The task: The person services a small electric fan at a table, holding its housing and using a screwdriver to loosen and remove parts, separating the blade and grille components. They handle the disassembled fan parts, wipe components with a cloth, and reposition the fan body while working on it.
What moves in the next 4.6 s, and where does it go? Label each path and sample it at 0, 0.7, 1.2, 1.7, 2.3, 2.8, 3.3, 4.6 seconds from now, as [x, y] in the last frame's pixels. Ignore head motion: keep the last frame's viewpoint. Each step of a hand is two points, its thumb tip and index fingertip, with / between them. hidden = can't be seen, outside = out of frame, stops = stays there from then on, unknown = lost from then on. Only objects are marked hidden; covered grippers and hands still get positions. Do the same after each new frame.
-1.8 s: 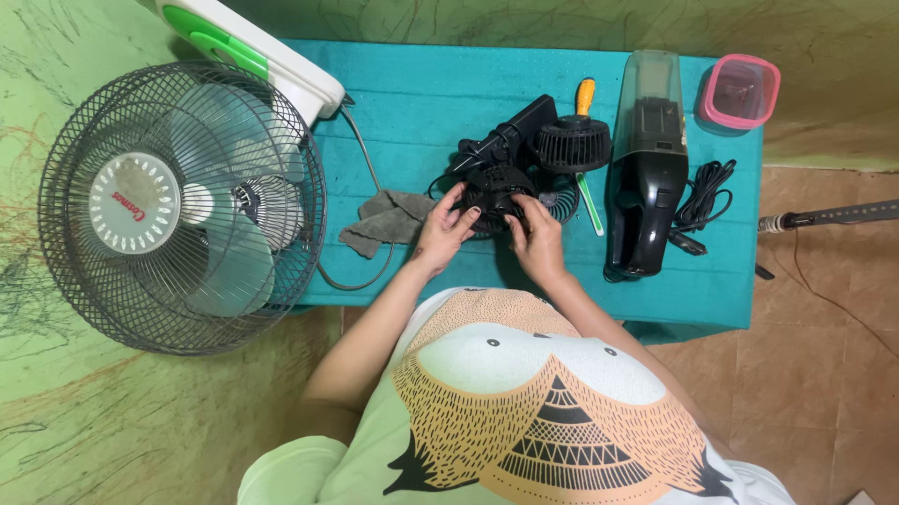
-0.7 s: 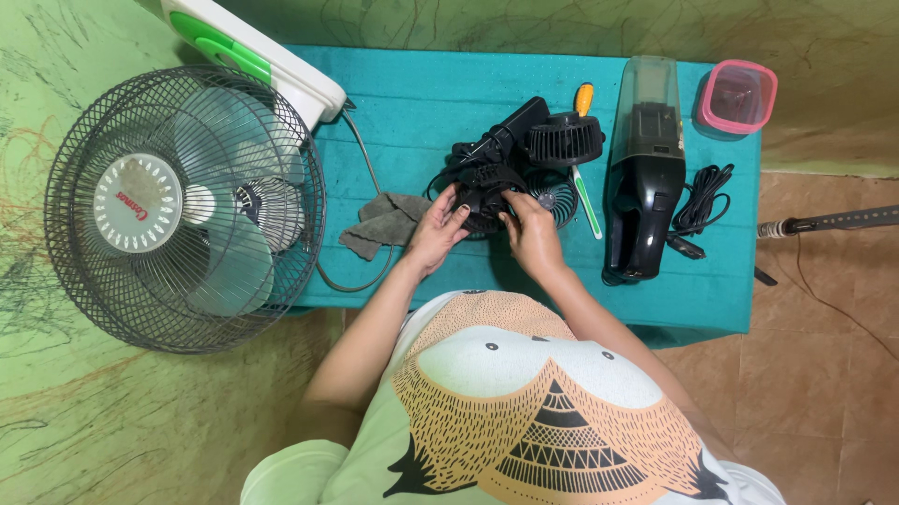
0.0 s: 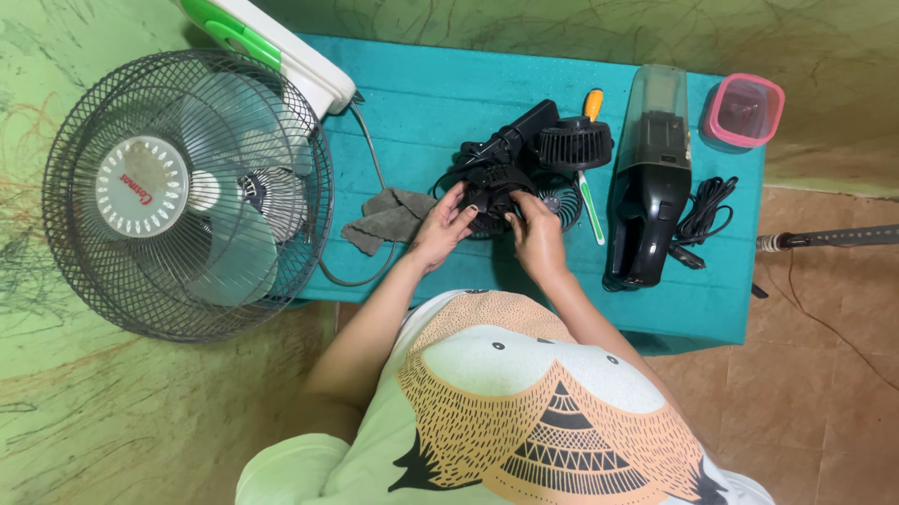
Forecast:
small black twin-head fan: [501, 180] [503, 178] [502, 175] [503, 175] [499, 179] [500, 179] [495, 175] [489, 154]
left hand: [474, 210]/[464, 184] [476, 208]/[466, 182] [476, 205]/[467, 180] [477, 208]/[464, 181] [470, 209]/[459, 182] [470, 213]/[461, 182] [464, 207]/[456, 179] [476, 178]/[472, 175]
right hand: [507, 213]/[513, 192] [509, 217]/[514, 197] [512, 210]/[509, 195] [511, 213]/[509, 196] [504, 215]/[504, 202] [504, 214]/[504, 200] [504, 209]/[503, 192] [485, 185]/[487, 160]

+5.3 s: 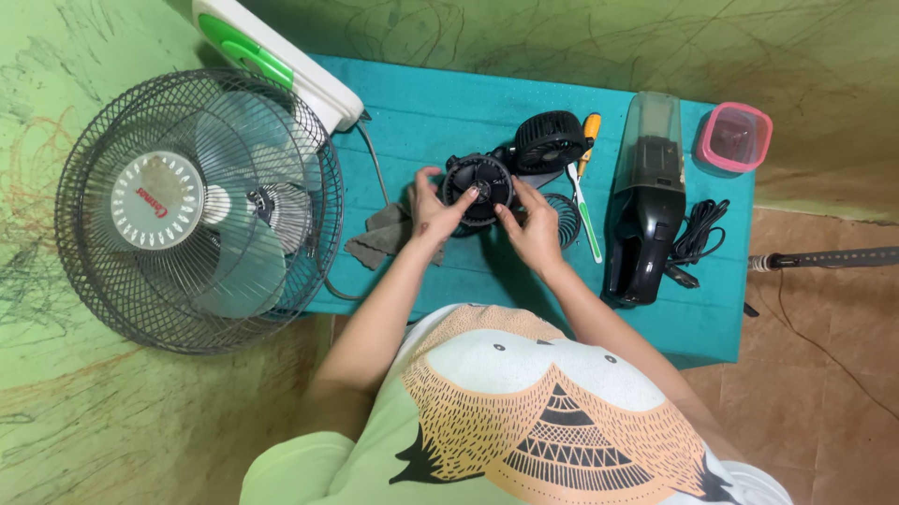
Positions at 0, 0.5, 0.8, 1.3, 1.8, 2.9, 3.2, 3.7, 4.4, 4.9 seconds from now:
small yellow tester screwdriver: hidden hidden hidden hidden [540, 237] hidden hidden hidden [536, 231] [534, 196]
left hand: [473, 194]/[436, 171] [473, 193]/[466, 191] [471, 195]/[463, 193] [451, 179]/[470, 192] [466, 182]/[473, 187] [463, 188]/[476, 183] [467, 188]/[475, 182] [465, 188]/[474, 183] [464, 189]/[473, 183] [474, 183]/[482, 179]
right hand: [497, 208]/[511, 179] [496, 209]/[507, 180] [495, 213]/[504, 185] [486, 223]/[504, 186] [481, 235]/[480, 209] [499, 184]/[494, 175] [498, 184]/[495, 176] [502, 183]/[498, 181] [538, 251]/[546, 236] [549, 212]/[548, 197]

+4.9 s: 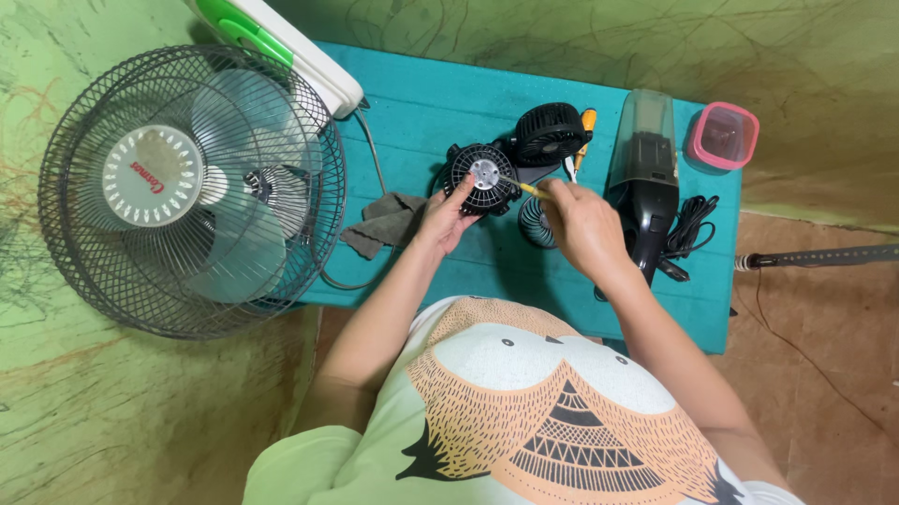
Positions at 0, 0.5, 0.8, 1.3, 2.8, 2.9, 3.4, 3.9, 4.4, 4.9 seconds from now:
small black twin-head fan: [500, 164] [500, 164] [501, 162] [498, 165] [495, 172] [495, 174] [493, 174] [491, 179] stops
small yellow tester screwdriver: [530, 189] [513, 161] [513, 162] [506, 154] hidden hidden hidden hidden hidden hidden
right hand: [544, 206]/[543, 191] [537, 168]/[524, 155] [538, 167]/[525, 154] [528, 170]/[513, 154] [500, 156]/[496, 151] [504, 153]/[512, 154] [507, 157]/[511, 156] [505, 160]/[509, 159] [496, 157]/[501, 160] [489, 161]/[497, 162]

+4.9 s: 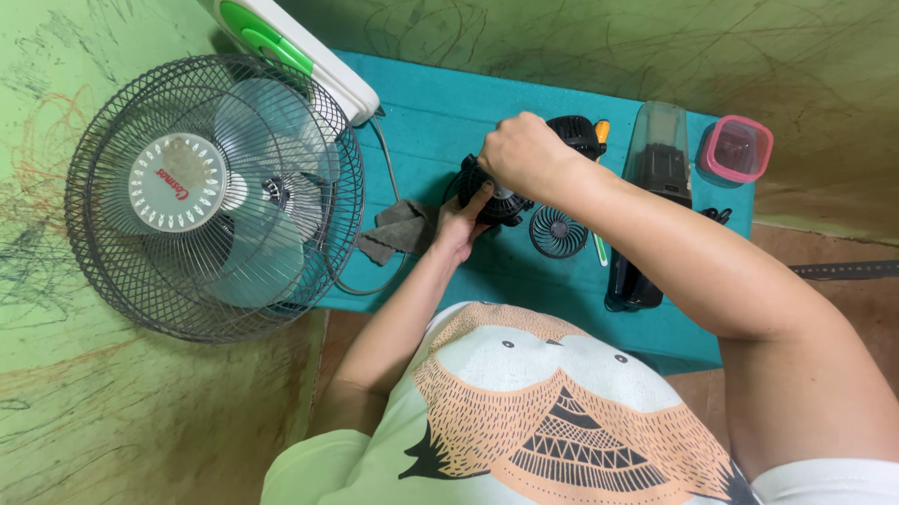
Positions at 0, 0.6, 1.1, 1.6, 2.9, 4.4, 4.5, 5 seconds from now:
small yellow tester screwdriver: hidden hidden hidden [517, 150] [519, 177] hidden hidden hidden
right hand: [500, 169]/[508, 171] [502, 168]/[508, 171] [498, 177]/[502, 174] [521, 161]/[536, 150] [542, 193]/[523, 182] [522, 188]/[525, 186] [524, 184]/[528, 183] [517, 189]/[509, 193]

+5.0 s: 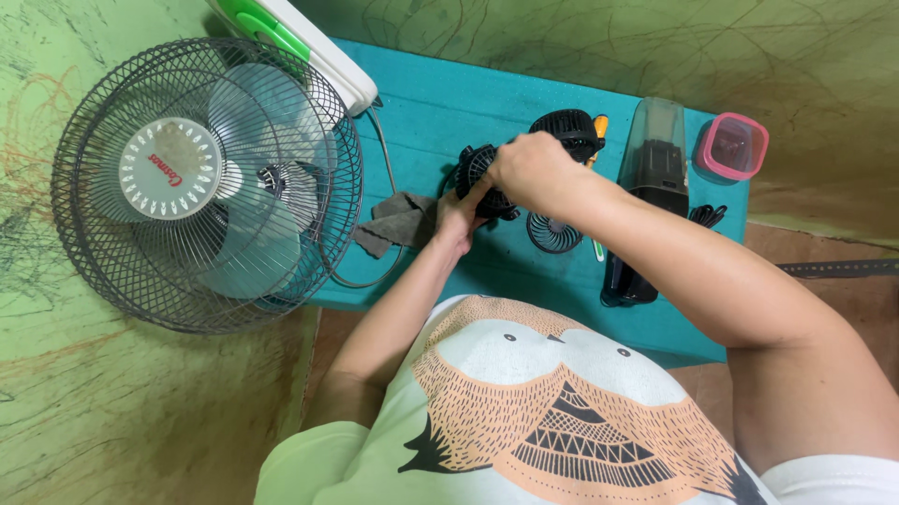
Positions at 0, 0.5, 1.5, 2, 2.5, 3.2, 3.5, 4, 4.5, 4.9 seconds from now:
right hand: [514, 184]/[505, 187] [509, 183]/[510, 185] [515, 175]/[521, 176] [535, 155]/[540, 150] [531, 159]/[535, 156] [532, 160]/[531, 156] [528, 163]/[542, 164] [524, 165]/[528, 163] [521, 160]/[518, 151] [502, 165]/[507, 167]

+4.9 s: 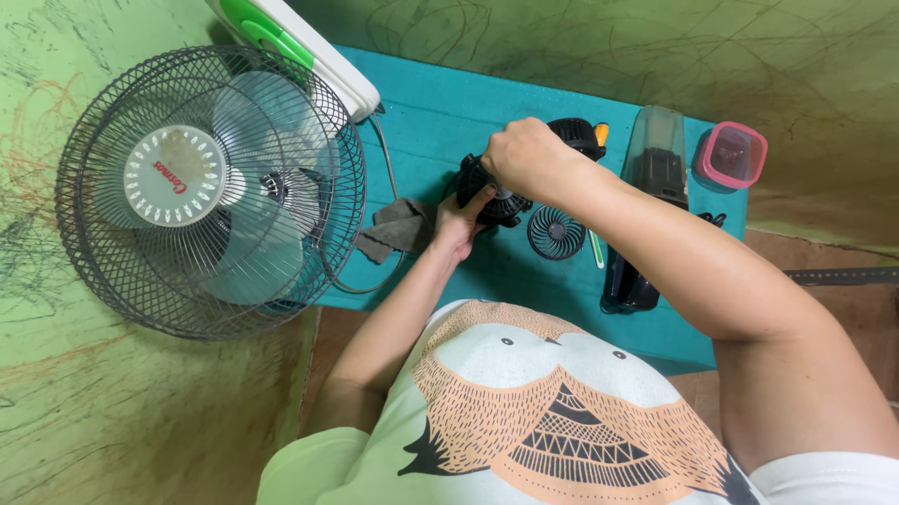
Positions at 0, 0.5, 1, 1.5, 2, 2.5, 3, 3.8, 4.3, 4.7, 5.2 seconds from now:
small black twin-head fan: [496, 189] [490, 190] [500, 181] [508, 175] [508, 175] [508, 174] [503, 177] [501, 176] [502, 176] [505, 173] [494, 180]
small yellow tester screwdriver: hidden hidden hidden [520, 189] [522, 188] [521, 186] [519, 185] [520, 184] [521, 184] [535, 242] [516, 256]
left hand: [492, 190]/[488, 184] [490, 189]/[486, 184] [488, 187]/[487, 178] [484, 184]/[490, 177] [486, 183]/[490, 179] [490, 183]/[493, 179] [494, 184]/[494, 181] [495, 182]/[493, 180] [492, 182]/[490, 179] [480, 180]/[480, 176] [465, 184]/[466, 180]
right hand: [503, 172]/[508, 173] [507, 177]/[516, 180] [504, 166]/[521, 152] [535, 192]/[532, 185] [534, 193]/[535, 181] [546, 192]/[532, 183] [541, 191]/[530, 183] [529, 188]/[535, 188] [527, 177]/[540, 186] [543, 245]/[546, 235] [552, 254]/[553, 249]

